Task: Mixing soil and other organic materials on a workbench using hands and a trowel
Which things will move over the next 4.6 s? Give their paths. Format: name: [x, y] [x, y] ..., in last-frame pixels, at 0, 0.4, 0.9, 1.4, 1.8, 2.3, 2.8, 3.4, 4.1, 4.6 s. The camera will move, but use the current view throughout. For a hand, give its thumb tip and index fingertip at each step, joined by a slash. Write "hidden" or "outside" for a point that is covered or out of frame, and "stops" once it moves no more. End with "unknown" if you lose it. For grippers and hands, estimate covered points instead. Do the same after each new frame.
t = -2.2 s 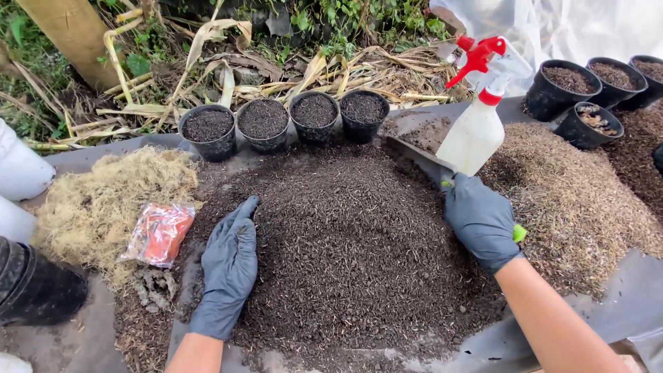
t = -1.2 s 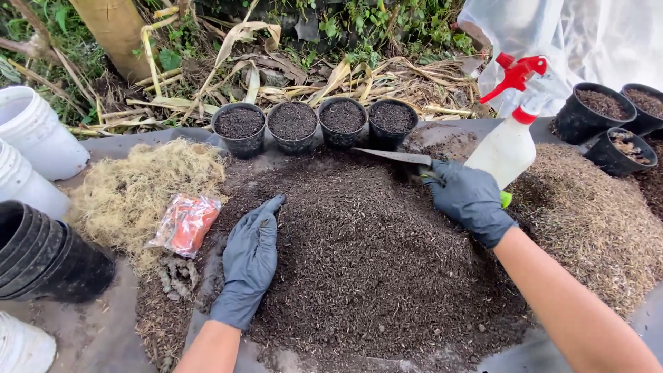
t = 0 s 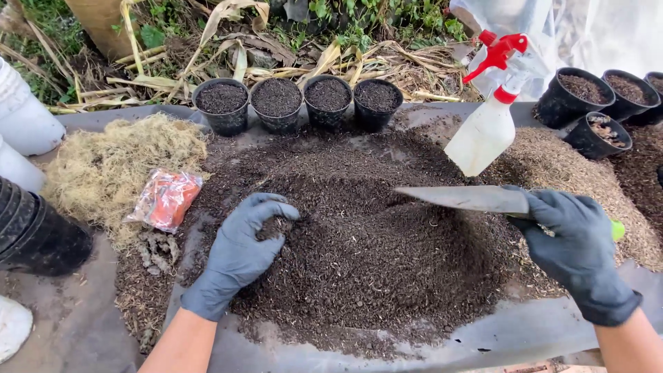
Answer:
metal garden trowel with green-tipped handle: [513, 202] [457, 238] [431, 326] [482, 217] [503, 230] [465, 157] [459, 161] [469, 162] [456, 168] [435, 178]
pile of dark soil mix: [363, 243] [350, 238] [362, 230] [352, 238] [365, 234] [355, 240] [361, 232] [375, 243] [355, 240] [360, 242]
left hand: [279, 235]/[295, 215] [255, 200]/[262, 179] [246, 201]/[253, 173] [247, 199]/[241, 168] [290, 235]/[243, 181] [239, 200]/[227, 168] [265, 159]/[281, 146] [389, 228]/[393, 198] [275, 142]/[274, 131] [299, 168]/[332, 169]
right hand: [513, 220]/[505, 196] [456, 255]/[459, 236] [451, 333]/[427, 301] [472, 231]/[480, 239] [495, 239]/[503, 248] [466, 174]/[463, 159] [461, 177]/[459, 162] [473, 175]/[469, 162] [459, 183]/[462, 177] [435, 200]/[436, 180]

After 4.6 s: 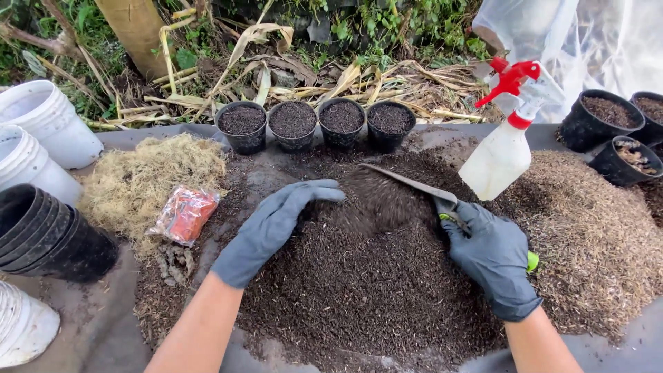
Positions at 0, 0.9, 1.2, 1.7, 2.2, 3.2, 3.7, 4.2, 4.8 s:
metal garden trowel with green-tipped handle: [448, 202] [375, 166] [407, 204] [466, 233] [377, 307] [471, 352] [468, 238] [545, 309] [561, 240]
pile of dark soil mix: [368, 264] [356, 264] [366, 268] [362, 263] [371, 246] [384, 249] [363, 261] [382, 253] [381, 255]
left hand: [308, 191]/[340, 193] [264, 202]/[265, 176] [312, 239]/[314, 198] [274, 237]/[295, 213] [209, 189]/[245, 171] [282, 212]/[290, 192] [273, 209]/[285, 190] stops
right hand: [447, 224]/[448, 204] [392, 181]/[381, 166] [425, 208]/[402, 189] [471, 238]/[462, 222] [374, 331]/[388, 323] [493, 358]/[461, 324] [461, 251]/[465, 229] [562, 325]/[527, 292] [549, 259]/[568, 239]

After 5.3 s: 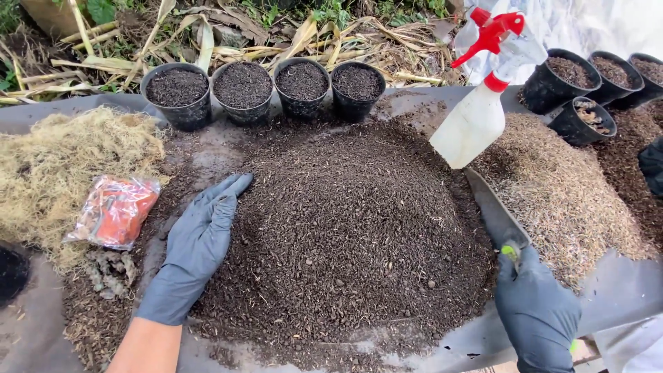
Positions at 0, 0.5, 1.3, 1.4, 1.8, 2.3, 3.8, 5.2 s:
metal garden trowel with green-tipped handle: [516, 243] [473, 211] [443, 194] [443, 203] [481, 197] [447, 195] [367, 195] [424, 338]
pile of dark soil mix: [347, 228] [336, 234] [333, 236] [333, 237] [334, 239] [336, 238] [333, 257] [352, 232]
left hand: [232, 201]/[246, 176] [229, 201]/[243, 177] [234, 200]/[244, 176] [237, 200]/[246, 177] [236, 200]/[246, 177] [229, 201]/[241, 175] [244, 200]/[245, 158] [220, 202]/[241, 182]
right hand: [506, 251]/[518, 255] [467, 237]/[487, 224] [445, 221]/[449, 201] [443, 228]/[447, 210] [491, 219]/[496, 203] [440, 225]/[446, 199] [415, 187]/[382, 165] [429, 353]/[419, 313]

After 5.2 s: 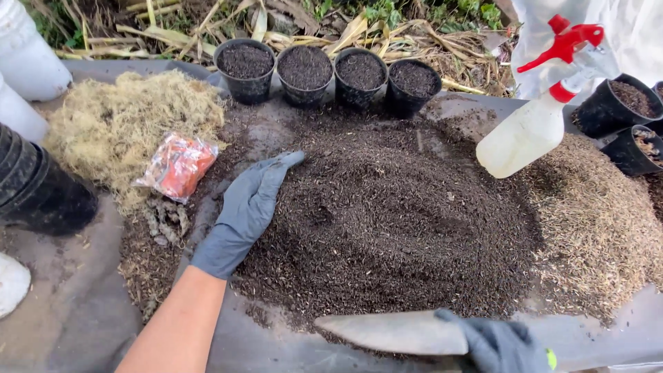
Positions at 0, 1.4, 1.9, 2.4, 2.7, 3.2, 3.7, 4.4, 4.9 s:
metal garden trowel with green-tipped handle: [451, 334] [508, 186] [426, 145] [418, 171] [501, 197] [528, 197] [549, 216] stops
pile of dark soil mix: [388, 223] [381, 229] [379, 231] [383, 238] [389, 235] [398, 235] [394, 236] [405, 244] [383, 238]
left hand: [280, 170]/[297, 155] [286, 168]/[288, 147] [288, 165]/[289, 144] [296, 170]/[298, 131] [336, 216]/[332, 173] [316, 161]/[295, 120] [375, 218]/[362, 151] [388, 141]/[389, 105] [321, 159]/[317, 141]
right hand: [451, 349]/[447, 309] [493, 204]/[495, 196] [424, 163]/[423, 145] [459, 160]/[412, 150] [527, 204]/[486, 179] [521, 219]/[524, 182] [410, 225]/[436, 175] [411, 140]/[410, 119] [369, 240]/[356, 192]

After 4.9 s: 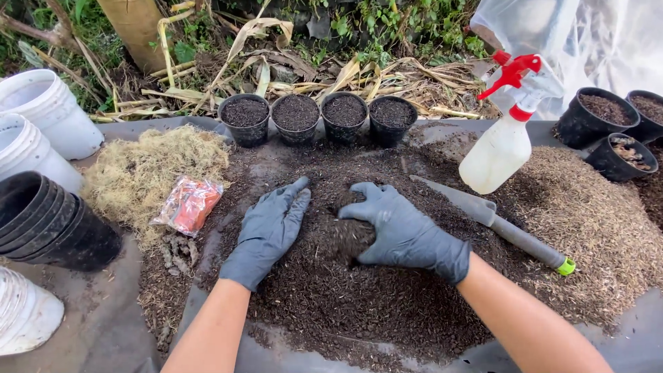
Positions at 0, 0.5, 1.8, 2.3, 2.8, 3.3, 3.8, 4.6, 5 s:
pile of dark soil mix: [368, 259] [371, 252] [377, 257] [361, 264] [370, 245] [356, 262] [372, 250] [374, 241] [355, 253]
left hand: [305, 192]/[304, 177] [278, 177]/[277, 163] [333, 254]/[328, 190] [304, 198]/[304, 171] [233, 164]/[253, 155] [275, 182]/[288, 177] [311, 209]/[307, 188] [269, 183]/[284, 188] [276, 185]/[287, 188]
right hand: [352, 261]/[338, 218] [355, 192]/[354, 173] [383, 204]/[382, 177] [381, 196]/[371, 188] [235, 286]/[216, 263] [336, 217]/[329, 223] [412, 334]/[380, 327] [296, 307]/[278, 311] [350, 253]/[328, 233]

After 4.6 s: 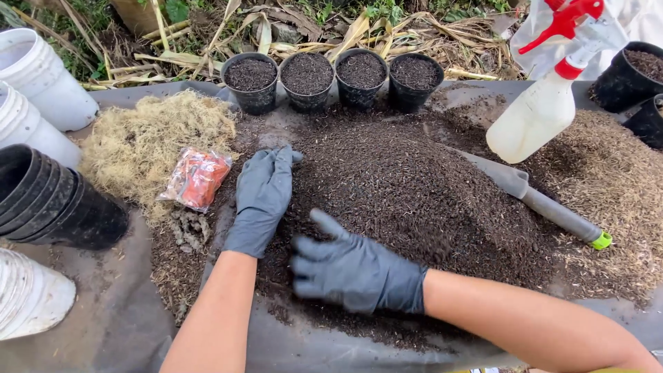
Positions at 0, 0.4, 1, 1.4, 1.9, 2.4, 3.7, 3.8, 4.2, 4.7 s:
pile of dark soil mix: [399, 212] [385, 226] [398, 211] [395, 214] [382, 224] [382, 222] [385, 235] [386, 235] [400, 228] [400, 228]
left hand: [284, 150]/[300, 156] [291, 153]/[302, 156] [298, 162]/[306, 158] [304, 156]/[307, 156] [372, 196]/[357, 136] [357, 207]/[357, 154] [318, 199]/[349, 143] [333, 200]/[357, 143] [329, 169]/[331, 148] [290, 161]/[294, 142]
right hand: [319, 281]/[301, 285] [380, 226]/[359, 205] [357, 300]/[330, 314] [333, 217]/[320, 221] [376, 202]/[388, 140] [366, 215]/[350, 190] [428, 173]/[427, 161] [417, 200]/[408, 189] [493, 190]/[454, 177] [531, 202]/[532, 196]

